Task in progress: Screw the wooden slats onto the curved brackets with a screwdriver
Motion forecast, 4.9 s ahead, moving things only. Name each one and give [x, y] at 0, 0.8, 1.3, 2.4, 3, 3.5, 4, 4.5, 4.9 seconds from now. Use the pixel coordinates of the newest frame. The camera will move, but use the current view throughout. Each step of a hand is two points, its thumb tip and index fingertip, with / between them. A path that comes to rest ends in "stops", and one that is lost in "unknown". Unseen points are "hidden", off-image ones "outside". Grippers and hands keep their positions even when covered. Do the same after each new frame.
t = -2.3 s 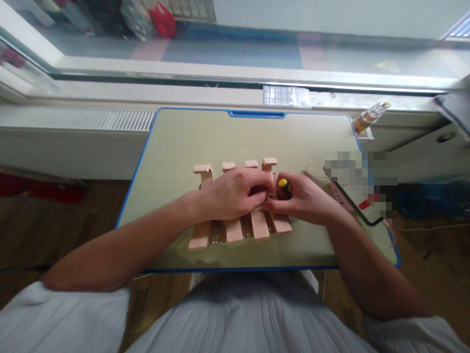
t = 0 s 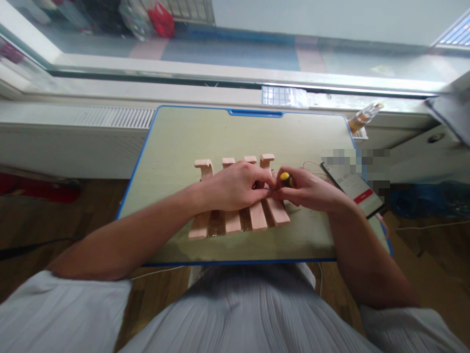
yellow and black screwdriver: [286, 179] [301, 172] [295, 172] [281, 170] [281, 173] [283, 168] [282, 166] [284, 164] [281, 170]
left hand: [269, 191]/[276, 197] [268, 192]/[275, 195] [267, 191]/[274, 194] [266, 191]/[270, 195] [265, 190]/[268, 196] [265, 189]/[265, 194] [269, 189]/[273, 190] [267, 187]/[273, 187] [265, 188]/[269, 193]
right hand: [273, 195]/[280, 191] [290, 172]/[297, 173] [288, 174]/[294, 173] [279, 173]/[288, 179] [288, 179]/[291, 182] [266, 176]/[293, 177] [261, 175]/[289, 176] [265, 173]/[284, 174] [268, 177]/[279, 176]

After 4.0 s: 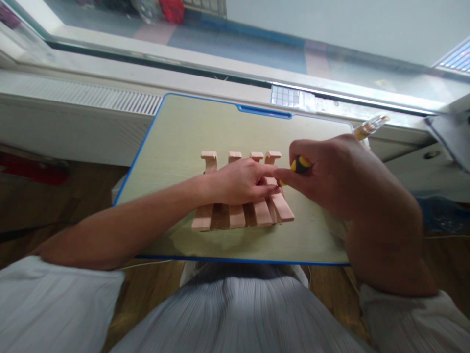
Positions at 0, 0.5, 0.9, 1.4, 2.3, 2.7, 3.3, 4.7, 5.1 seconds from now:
right hand: [275, 174]/[303, 177] [279, 172]/[298, 175] [283, 176]/[293, 177] [321, 175]/[295, 175] [300, 173]/[307, 172] [291, 171]/[295, 174] [300, 175]/[287, 157] [309, 170]/[290, 167] [299, 159]/[305, 158]

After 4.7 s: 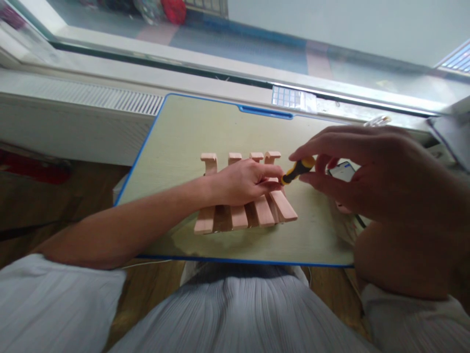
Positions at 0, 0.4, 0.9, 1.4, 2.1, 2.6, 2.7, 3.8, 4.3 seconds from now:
left hand: [279, 186]/[278, 191] [278, 186]/[277, 191] [279, 188]/[277, 192] [278, 188]/[277, 193] [282, 189]/[279, 196] [283, 188]/[282, 187] [282, 189]/[280, 189] [288, 189]/[294, 180] [288, 187]/[282, 187]
right hand: [311, 171]/[292, 168] [301, 160]/[307, 159] [293, 169]/[306, 167] [315, 168]/[300, 168] [310, 176]/[299, 164] [289, 171]/[326, 169] [285, 168]/[328, 170] [310, 169]/[316, 172] [286, 168]/[320, 179]

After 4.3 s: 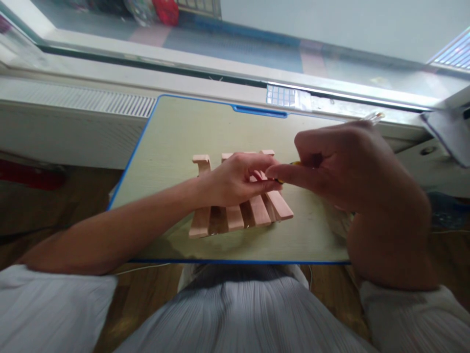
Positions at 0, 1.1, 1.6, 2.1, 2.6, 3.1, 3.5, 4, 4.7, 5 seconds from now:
left hand: [281, 185]/[275, 186] [280, 184]/[284, 176] [278, 184]/[288, 183] [282, 191]/[287, 179] [279, 187]/[287, 176] [281, 186]/[290, 178] [280, 185]/[287, 181] [279, 187]/[291, 179] [280, 187]/[281, 183] [278, 187]/[288, 177]
right hand: [276, 166]/[311, 176] [281, 168]/[301, 176] [308, 169]/[291, 173] [294, 176]/[306, 175] [298, 177]/[283, 168] [300, 168]/[307, 170] [284, 175]/[314, 173] [309, 173]/[297, 174] [283, 167]/[307, 170] [298, 175]/[283, 167]

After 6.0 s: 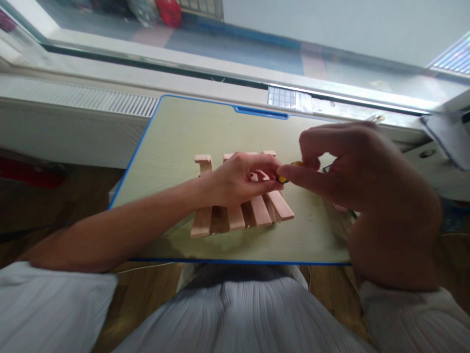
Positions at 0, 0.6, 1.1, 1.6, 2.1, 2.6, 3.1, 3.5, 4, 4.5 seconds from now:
right hand: [291, 166]/[321, 175] [304, 170]/[289, 170] [293, 171]/[300, 173] [284, 168]/[312, 171] [305, 175]/[291, 174] [294, 167]/[313, 169] [290, 176]/[292, 158] [308, 167]/[295, 172] [296, 165]/[312, 169] [293, 169]/[305, 167]

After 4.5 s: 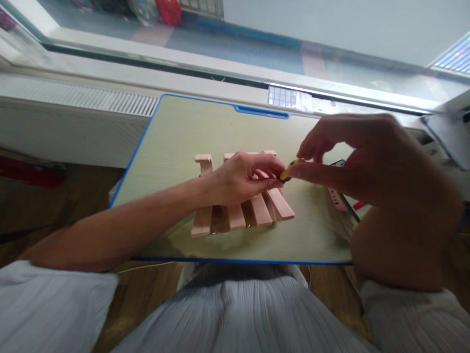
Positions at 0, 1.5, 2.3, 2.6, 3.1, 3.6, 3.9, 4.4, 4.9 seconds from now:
right hand: [294, 168]/[306, 166] [303, 169]/[291, 167] [292, 170]/[310, 169] [287, 170]/[302, 168] [296, 179]/[295, 175] [281, 167]/[312, 167] [281, 169]/[305, 165] [299, 172]/[290, 170] [283, 164]/[302, 169]

